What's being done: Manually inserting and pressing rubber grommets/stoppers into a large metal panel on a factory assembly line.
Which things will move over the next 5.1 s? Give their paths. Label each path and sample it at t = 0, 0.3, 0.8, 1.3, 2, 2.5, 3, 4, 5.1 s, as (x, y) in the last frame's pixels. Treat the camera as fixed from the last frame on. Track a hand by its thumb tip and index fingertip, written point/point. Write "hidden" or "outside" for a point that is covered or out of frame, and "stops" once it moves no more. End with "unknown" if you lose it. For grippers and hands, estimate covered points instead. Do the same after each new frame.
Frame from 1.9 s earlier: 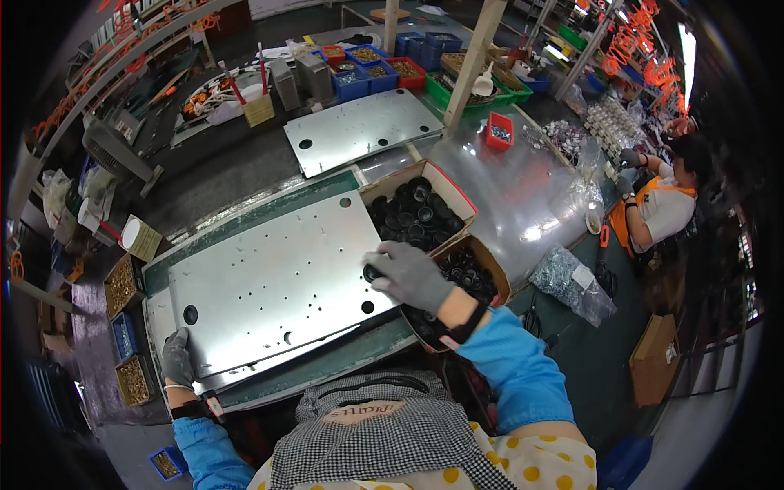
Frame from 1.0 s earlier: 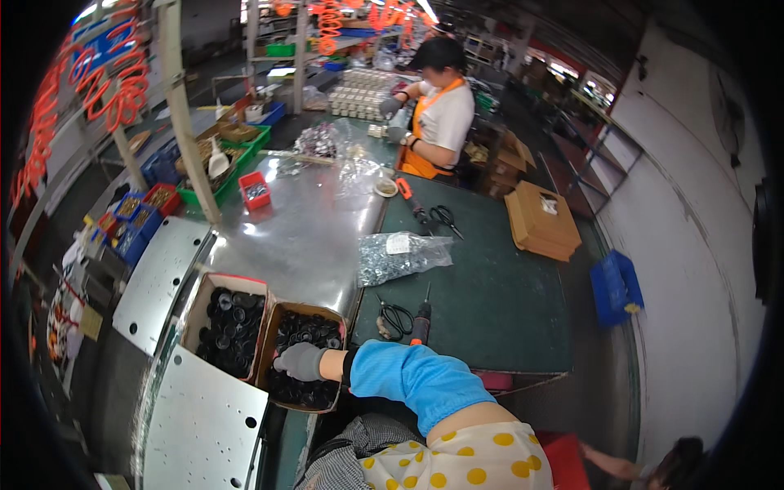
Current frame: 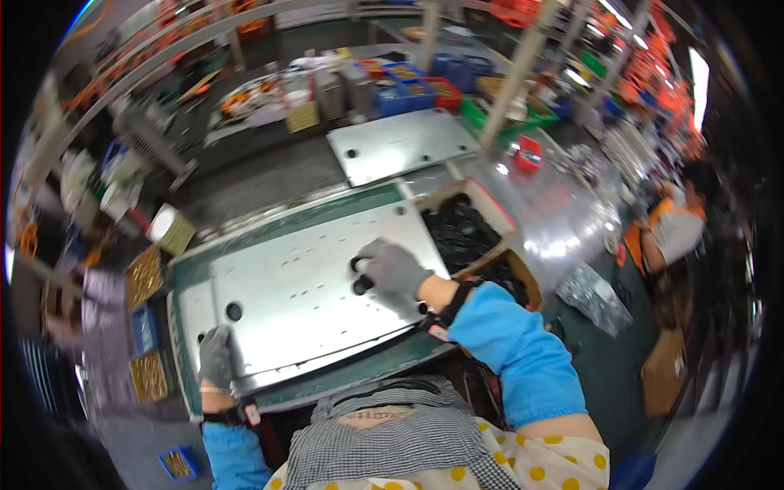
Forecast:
large perforated metal panel: (325, 289) (324, 291) (322, 290) (321, 292) (323, 290) (324, 287) (321, 289) (330, 272) (344, 280)
black rubber grommet: hidden (361, 312) (333, 324) (342, 330) stops
left hand: (226, 334)/(229, 332) (226, 327)/(233, 328) (229, 327)/(236, 326) (228, 327)/(236, 326) (227, 327)/(235, 325) (226, 328)/(232, 325) (225, 330)/(232, 328) (293, 284)/(302, 289) (351, 297)/(353, 303)
right hand: (365, 266)/(364, 263) (372, 306)/(368, 301) (343, 324)/(347, 312) (345, 321)/(351, 318) (344, 341)/(352, 327) (354, 333)/(356, 317) (368, 285)/(372, 277) (381, 280)/(384, 270) (365, 244)/(366, 239)

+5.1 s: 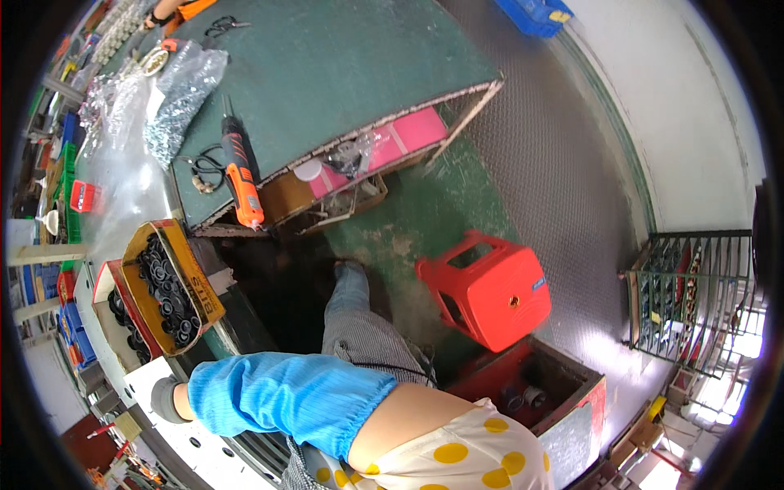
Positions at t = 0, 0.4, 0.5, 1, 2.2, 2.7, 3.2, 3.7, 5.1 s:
large perforated metal panel: (196, 439) (194, 440) (198, 441) (214, 437) (226, 424) (226, 424) (225, 426) (213, 440) (222, 426)
black rubber grommet: hidden hidden hidden hidden (140, 383) (141, 381) (134, 398) stops
left hand: (207, 430)/(215, 421) (214, 439)/(221, 429) (216, 445)/(223, 434) outside outside stops
right hand: (171, 410)/(168, 405) (174, 408)/(171, 404) (174, 407)/(172, 403) (180, 398)/(177, 388) (144, 376)/(139, 373) (142, 376)/(140, 373) (184, 394)/(181, 388) (187, 376)/(184, 370) (202, 435)/(198, 432)

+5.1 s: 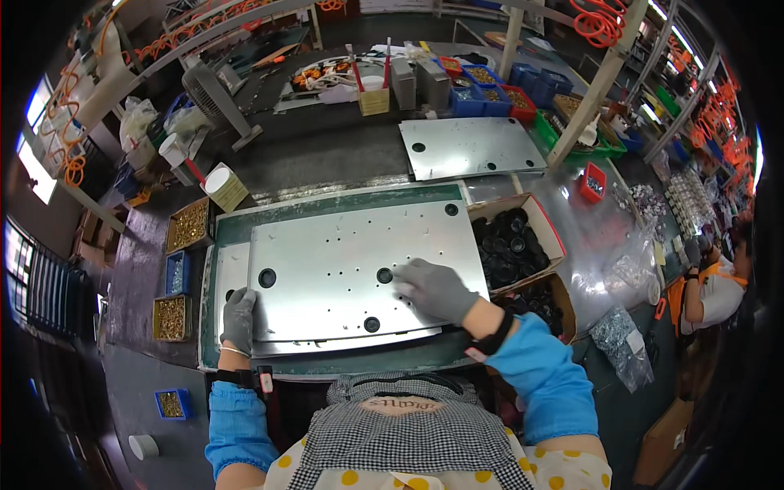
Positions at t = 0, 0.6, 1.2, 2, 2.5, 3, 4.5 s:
large perforated metal panel: (365, 272) (368, 270) (383, 234) (469, 146) (467, 154) (469, 146) (477, 141)
black rubber grommet: (371, 325) (371, 325) (392, 295) (486, 166) (488, 175) (486, 166) (497, 160)
black rubber grommet: (451, 209) (451, 209) (467, 172) (513, 122) (512, 121) (519, 122) (524, 122)
left hand: (252, 293)/(257, 292) (254, 297)/(258, 293) (246, 266)/(263, 251) (401, 157)/(400, 157) (395, 185)/(394, 186) (413, 158)/(413, 160) (313, 138)/(312, 145)
right hand: (398, 297)/(398, 287) (503, 307)/(511, 300) (509, 239)/(500, 246) (540, 167)/(544, 159) (532, 162)/(541, 161) (533, 164)/(538, 170) (552, 173)/(551, 174)

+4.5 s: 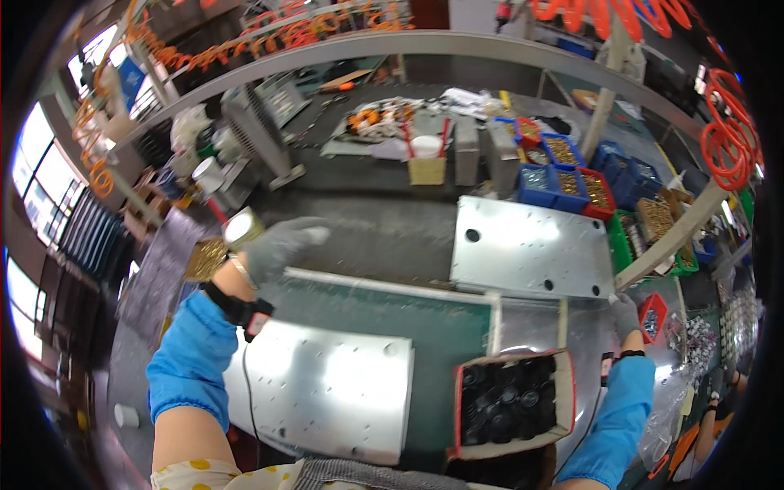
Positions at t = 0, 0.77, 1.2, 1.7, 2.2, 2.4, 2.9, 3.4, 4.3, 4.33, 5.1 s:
large perforated metal panel: (316, 390) (316, 377) (321, 372) (338, 379) (352, 388) (343, 385) (348, 376) (347, 369) (311, 357) (310, 357) (349, 380)
black rubber grommet: hidden hidden hidden hidden hidden (358, 417) (258, 371) (255, 378) (258, 375) (260, 372) (258, 368)
left hand: (317, 234)/(324, 233) (219, 357)/(223, 355) (207, 341)/(202, 332) (229, 345)/(251, 355) (249, 369)/(247, 355) (253, 384)/(252, 371) (259, 380)/(257, 366) (271, 371)/(267, 365) (275, 361)/(273, 352) (275, 361)/(272, 352) (267, 364)/(260, 365)
right hand: (610, 297)/(609, 295) (490, 397)/(502, 370) (496, 407)/(504, 388) (488, 415)/(498, 397) (510, 411)/(515, 392) (394, 412)/(393, 396) (273, 352)/(291, 354) (274, 366)/(287, 364) (279, 368)/(287, 352) (282, 365)/(290, 349) (366, 404)/(380, 380)

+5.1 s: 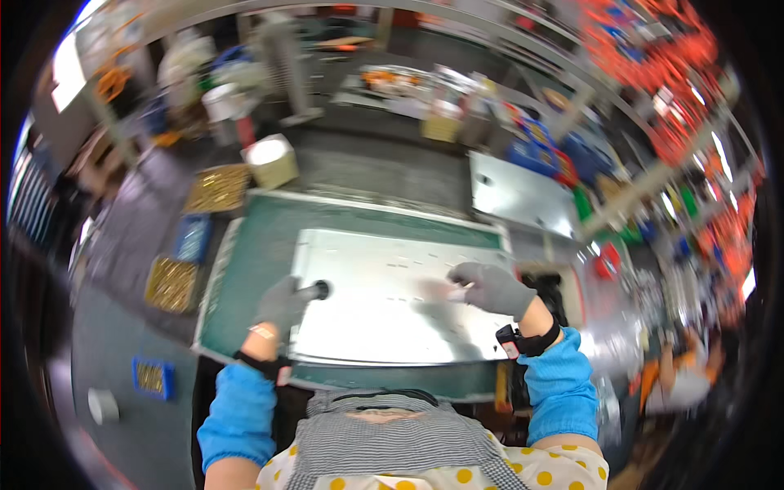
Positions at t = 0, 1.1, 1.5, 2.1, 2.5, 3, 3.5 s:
large perforated metal panel: (398, 298) (410, 297) (404, 298) (405, 298) (403, 299) (406, 289) (408, 285)
left hand: (314, 291)/(300, 296) (301, 287)/(292, 283) (303, 290)/(292, 285) (300, 288)/(291, 284) (297, 288)/(288, 283) (284, 275)/(273, 268) (289, 273)/(275, 267)
right hand: (453, 297)/(453, 278) (520, 334)/(522, 325) (468, 299)/(463, 289) (498, 336)/(498, 329) (497, 340)/(498, 340) (478, 342)/(485, 338) (476, 341)/(482, 336)

